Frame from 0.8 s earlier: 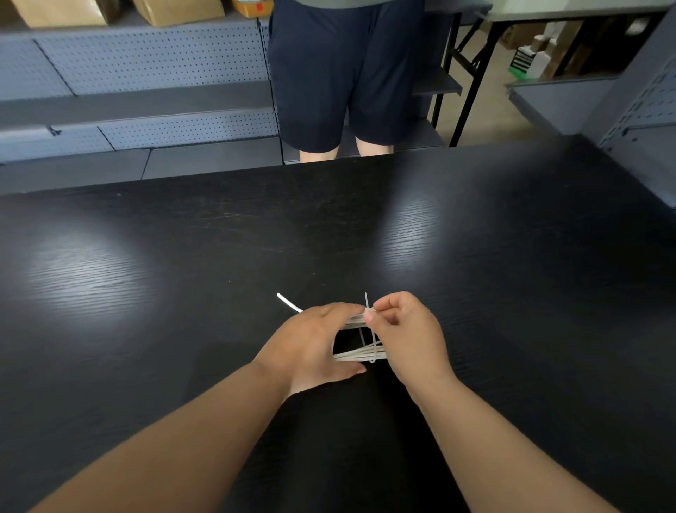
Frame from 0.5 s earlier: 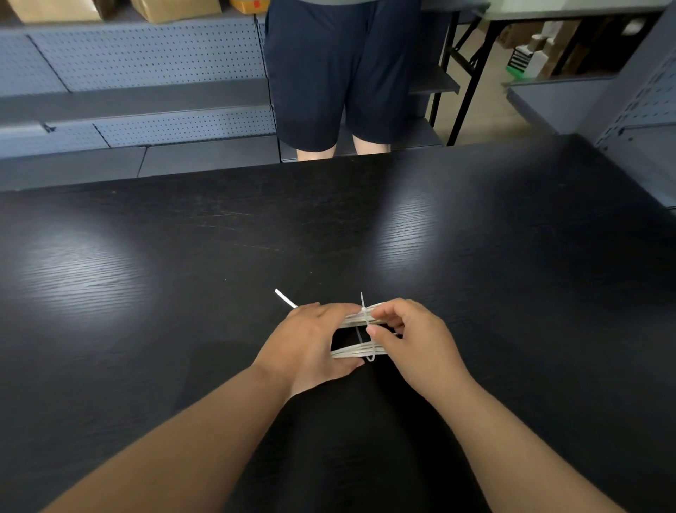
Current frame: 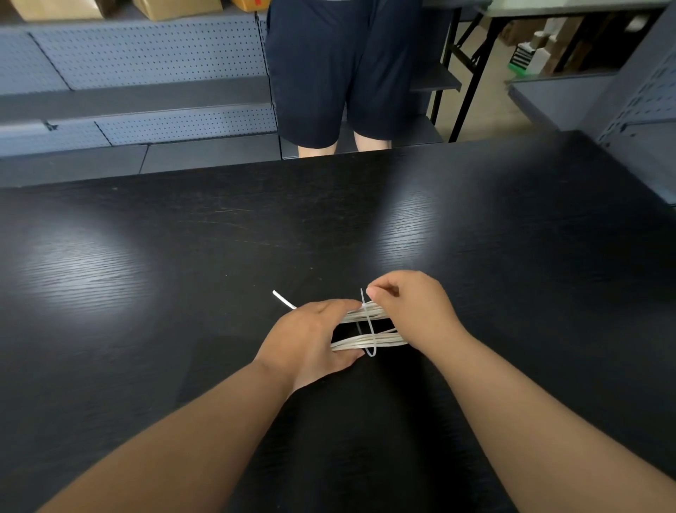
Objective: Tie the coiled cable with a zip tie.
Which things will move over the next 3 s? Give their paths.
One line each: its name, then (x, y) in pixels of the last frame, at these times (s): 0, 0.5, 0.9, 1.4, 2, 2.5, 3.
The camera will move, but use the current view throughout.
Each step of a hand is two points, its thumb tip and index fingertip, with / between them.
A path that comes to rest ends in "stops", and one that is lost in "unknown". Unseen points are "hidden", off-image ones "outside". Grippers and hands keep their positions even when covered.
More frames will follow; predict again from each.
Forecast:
white zip tie: (370, 323) (370, 321) (366, 311) (362, 284) stops
left hand: (364, 345)/(367, 292) (361, 340)/(364, 295) (359, 338)/(365, 301) (353, 326)/(360, 308) (357, 323)/(362, 308) (356, 325)/(362, 317) (335, 340)/(335, 293)
right hand: (369, 282)/(364, 284) (361, 283)/(354, 293) (364, 267)/(358, 273) (365, 227)/(361, 234) (353, 287)/(354, 273) (357, 283)/(349, 288) (376, 344)/(360, 298)

